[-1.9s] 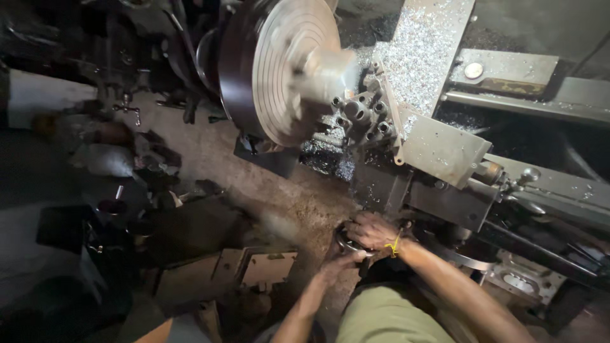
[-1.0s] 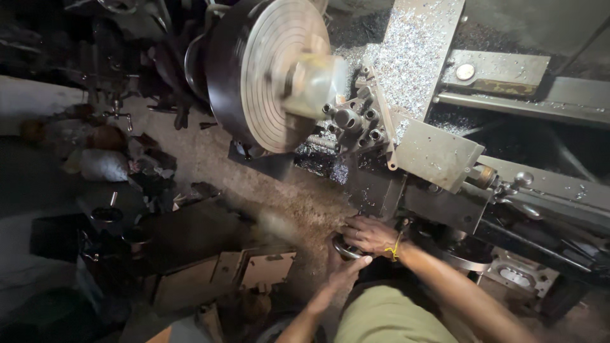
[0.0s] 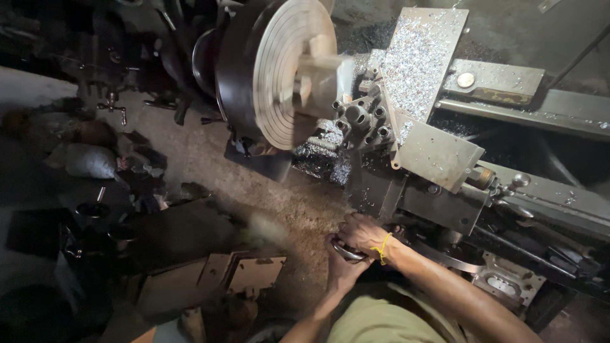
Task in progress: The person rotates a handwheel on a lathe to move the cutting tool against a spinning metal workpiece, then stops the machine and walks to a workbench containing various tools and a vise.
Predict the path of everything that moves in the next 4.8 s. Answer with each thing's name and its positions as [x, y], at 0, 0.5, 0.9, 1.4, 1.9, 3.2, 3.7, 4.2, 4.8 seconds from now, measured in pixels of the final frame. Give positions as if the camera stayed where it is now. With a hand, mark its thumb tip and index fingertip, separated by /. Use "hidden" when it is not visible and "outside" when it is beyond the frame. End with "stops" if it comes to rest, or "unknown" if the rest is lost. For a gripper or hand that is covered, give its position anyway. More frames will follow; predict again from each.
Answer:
left hand: [375, 258]/[340, 233] [377, 258]/[338, 233] [374, 260]/[340, 233] [361, 258]/[340, 229] [367, 258]/[343, 234] [373, 256]/[338, 233] [368, 262]/[335, 232] [351, 248]/[351, 232] [348, 254]/[348, 233]
right hand: [347, 242]/[346, 237] [352, 242]/[343, 234] [352, 242]/[344, 233] [354, 243]/[347, 236] [357, 250]/[347, 236] [345, 240]/[342, 234] [352, 240]/[340, 230] stops

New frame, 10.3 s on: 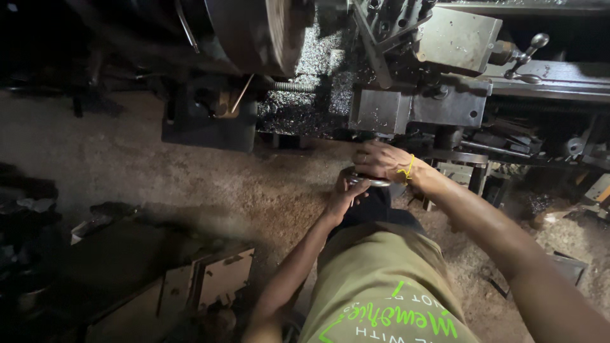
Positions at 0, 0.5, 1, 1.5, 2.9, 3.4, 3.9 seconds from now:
left hand: [367, 183]/[361, 171] [371, 186]/[366, 179] [378, 186]/[369, 175] [386, 184]/[356, 165] [399, 181]/[352, 166] stops

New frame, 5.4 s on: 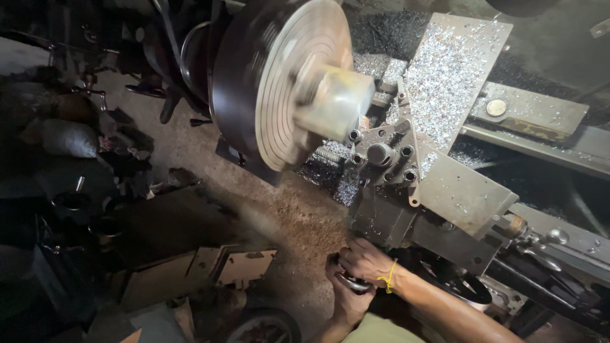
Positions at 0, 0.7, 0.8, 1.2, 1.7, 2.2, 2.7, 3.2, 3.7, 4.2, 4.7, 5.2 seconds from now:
small chrome handwheel: [353, 280] [348, 276] [348, 276] [346, 278] [343, 279] [329, 296] [344, 279] [352, 274] stops
left hand: [374, 285]/[337, 261] [373, 279]/[347, 270] [372, 279]/[347, 270] [370, 279]/[352, 275] [371, 282]/[368, 277] [372, 280]/[356, 271] [378, 282]/[385, 281] [371, 279]/[371, 261] [278, 178]/[282, 178] [246, 155]/[242, 154] [228, 149]/[220, 145] unknown
right hand: [352, 268]/[349, 261] [356, 270]/[345, 260] [357, 270]/[343, 260] [361, 272]/[348, 262] [364, 268]/[351, 259] [365, 269]/[349, 256] [394, 308]/[390, 287] outside/[451, 336] outside outside outside outside

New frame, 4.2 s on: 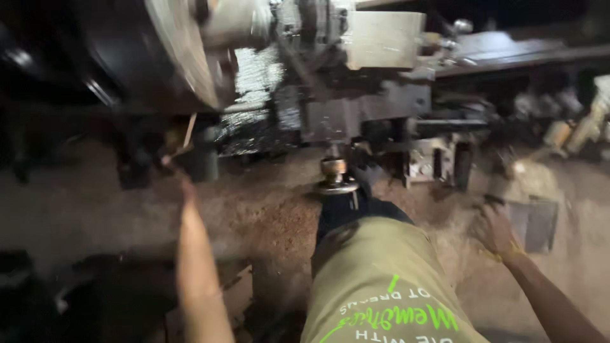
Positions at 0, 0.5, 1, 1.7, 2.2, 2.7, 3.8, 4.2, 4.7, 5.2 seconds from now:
lathe chuck with clamped metal block: [176, 52] [176, 52] [176, 52] [176, 52] [176, 52] [176, 52] [176, 52] [176, 52] [149, 24] [152, 26]
black lathe switch lever: [160, 162] [146, 161] [148, 152] [148, 152] [148, 152] [148, 152] [148, 152] [148, 152] hidden hidden
left hand: [164, 155]/[157, 161] [138, 158]/[125, 162] unknown
right hand: [471, 226]/[474, 204] [462, 229]/[464, 213] [462, 244]/[468, 229] [449, 231]/[463, 215] [514, 244]/[467, 207] [483, 281]/[448, 250] [519, 168]/[515, 157] [512, 147]/[516, 138] [493, 172]/[492, 159] [488, 179]/[485, 166]

